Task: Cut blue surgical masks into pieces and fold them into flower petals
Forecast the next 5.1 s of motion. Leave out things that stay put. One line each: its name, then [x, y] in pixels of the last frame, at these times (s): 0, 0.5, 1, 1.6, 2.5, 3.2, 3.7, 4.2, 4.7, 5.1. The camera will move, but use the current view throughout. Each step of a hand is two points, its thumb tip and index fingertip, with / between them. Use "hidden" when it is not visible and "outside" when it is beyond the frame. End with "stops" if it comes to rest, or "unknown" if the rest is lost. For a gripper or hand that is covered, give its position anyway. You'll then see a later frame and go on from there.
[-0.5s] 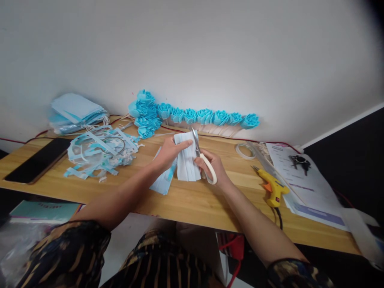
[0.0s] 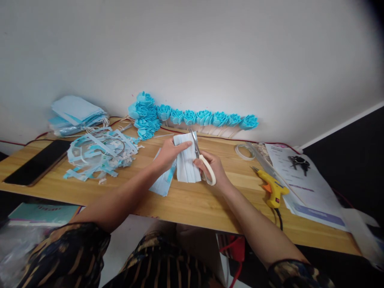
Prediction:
white-handled scissors: [200, 156] [200, 156] [200, 156] [202, 156] [232, 158] [228, 157] [223, 155] [224, 154] [240, 167] [240, 167]
blue and white mask sheet: [187, 158] [187, 159] [187, 159] [187, 161] [189, 157] [83, 60] [111, 109] [181, 146] [198, 159] [195, 154]
left hand: [193, 143]/[189, 142] [193, 142]/[189, 142] [193, 143]/[189, 143] [195, 145]/[191, 145] [202, 151]/[196, 147] [87, 65]/[72, 62] [118, 105]/[116, 100] [180, 132]/[175, 130] [203, 144]/[199, 144] [191, 139]/[188, 141]
right hand: [189, 161]/[191, 159] [189, 161]/[190, 159] [193, 160]/[192, 159] [193, 158]/[193, 159] [226, 139]/[206, 149] [224, 140]/[210, 143] [218, 143]/[209, 144] [217, 157]/[217, 146] [205, 143]/[204, 153] [213, 141]/[209, 147]

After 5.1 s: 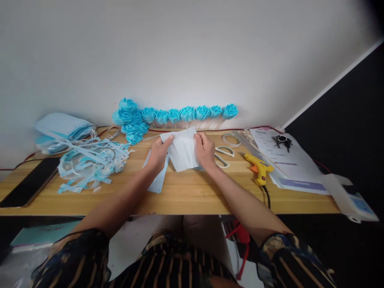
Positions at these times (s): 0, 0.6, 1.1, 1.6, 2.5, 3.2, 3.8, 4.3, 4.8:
blue and white mask sheet: [182, 150] [188, 143] [182, 137] [185, 141] [183, 152] [182, 151] [187, 147] [181, 144] [180, 143]
left hand: [175, 136]/[174, 138] [183, 146]/[184, 144] [181, 144]/[179, 141] [176, 140]/[178, 141] [176, 140]/[177, 146] [171, 137]/[169, 147] [180, 144]/[181, 145] [170, 139]/[170, 146] [170, 138]/[171, 144]
right hand: [196, 134]/[194, 141] [204, 132]/[201, 140] [197, 135]/[196, 145] [198, 135]/[201, 146] [198, 135]/[202, 147] [196, 136]/[200, 148] [205, 131]/[203, 143] [194, 138]/[198, 149] [197, 135]/[196, 145]

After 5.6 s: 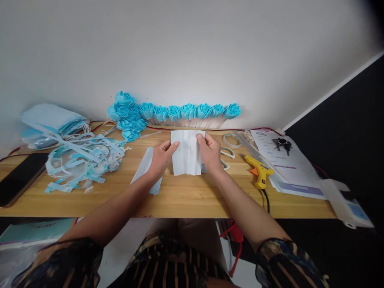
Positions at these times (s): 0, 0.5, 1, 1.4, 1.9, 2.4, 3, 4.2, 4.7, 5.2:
blue and white mask sheet: [187, 152] [183, 157] [181, 152] [180, 146] [189, 141] [186, 142] [185, 140] [189, 149] [190, 147] [184, 148]
left hand: [179, 142]/[177, 149] [170, 136]/[168, 151] [165, 132]/[167, 143] [159, 129]/[174, 134] [183, 145]/[184, 139] [176, 139]/[179, 140] [173, 137]/[176, 139] unknown
right hand: [199, 135]/[203, 146] [199, 135]/[205, 149] [197, 134]/[198, 146] [196, 135]/[198, 148] [207, 130]/[205, 142] [205, 131]/[204, 144] [202, 134]/[202, 144] [192, 140]/[193, 147] [193, 138]/[196, 147] [193, 139]/[196, 147]

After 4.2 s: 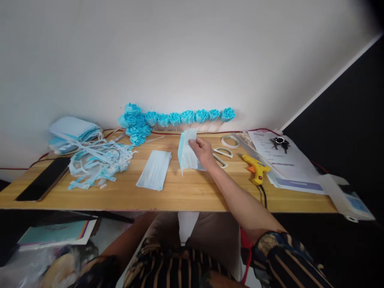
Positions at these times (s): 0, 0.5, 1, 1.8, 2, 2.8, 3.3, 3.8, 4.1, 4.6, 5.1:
blue and white mask sheet: [188, 150] [189, 148] [184, 149] [188, 145] [185, 145] [181, 150] [174, 145] [179, 148] [180, 144] stops

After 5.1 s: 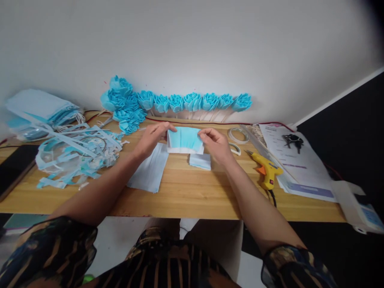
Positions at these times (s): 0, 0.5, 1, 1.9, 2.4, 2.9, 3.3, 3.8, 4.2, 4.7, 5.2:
blue and white mask sheet: [185, 140] [186, 138] [186, 140] [188, 138] [190, 139] [191, 140] [191, 140] [188, 142] [191, 128] [192, 128] [192, 134]
left hand: [171, 126]/[174, 132] [176, 134]/[173, 114] [173, 136]/[175, 126] [179, 130]/[175, 133] [179, 132]/[176, 136] [178, 132]/[174, 136] [180, 131]/[175, 136] [177, 133]/[178, 126] [177, 137]/[180, 125] [178, 131]/[174, 140] [177, 132]/[172, 138]
right hand: [200, 134]/[198, 135] [200, 135]/[203, 120] [200, 136]/[199, 126] [201, 134]/[199, 134] [206, 129]/[204, 136] [208, 130]/[207, 138] [208, 130]/[208, 140] [203, 133]/[203, 128] [207, 138]/[205, 129] [206, 129]/[206, 136] [211, 129]/[211, 140]

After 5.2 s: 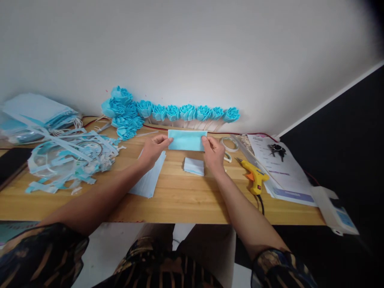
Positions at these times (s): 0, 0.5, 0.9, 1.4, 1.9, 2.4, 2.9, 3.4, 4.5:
blue and white mask sheet: [187, 141] [189, 139] [189, 140] [183, 145] [180, 155] [184, 145] stops
left hand: [173, 139]/[169, 145] [177, 140]/[174, 141] [176, 139]/[171, 142] [173, 135]/[174, 130] [181, 147]/[177, 150] [173, 137]/[169, 139] [174, 135]/[170, 137] [177, 140]/[172, 142] [178, 140]/[173, 141]
right hand: [204, 137]/[204, 147] [205, 138]/[204, 147] [206, 137]/[204, 146] [198, 141]/[196, 147] [191, 147]/[188, 150] [199, 140]/[198, 146] [201, 139]/[197, 143] [196, 140]/[194, 139] [199, 140]/[197, 142]

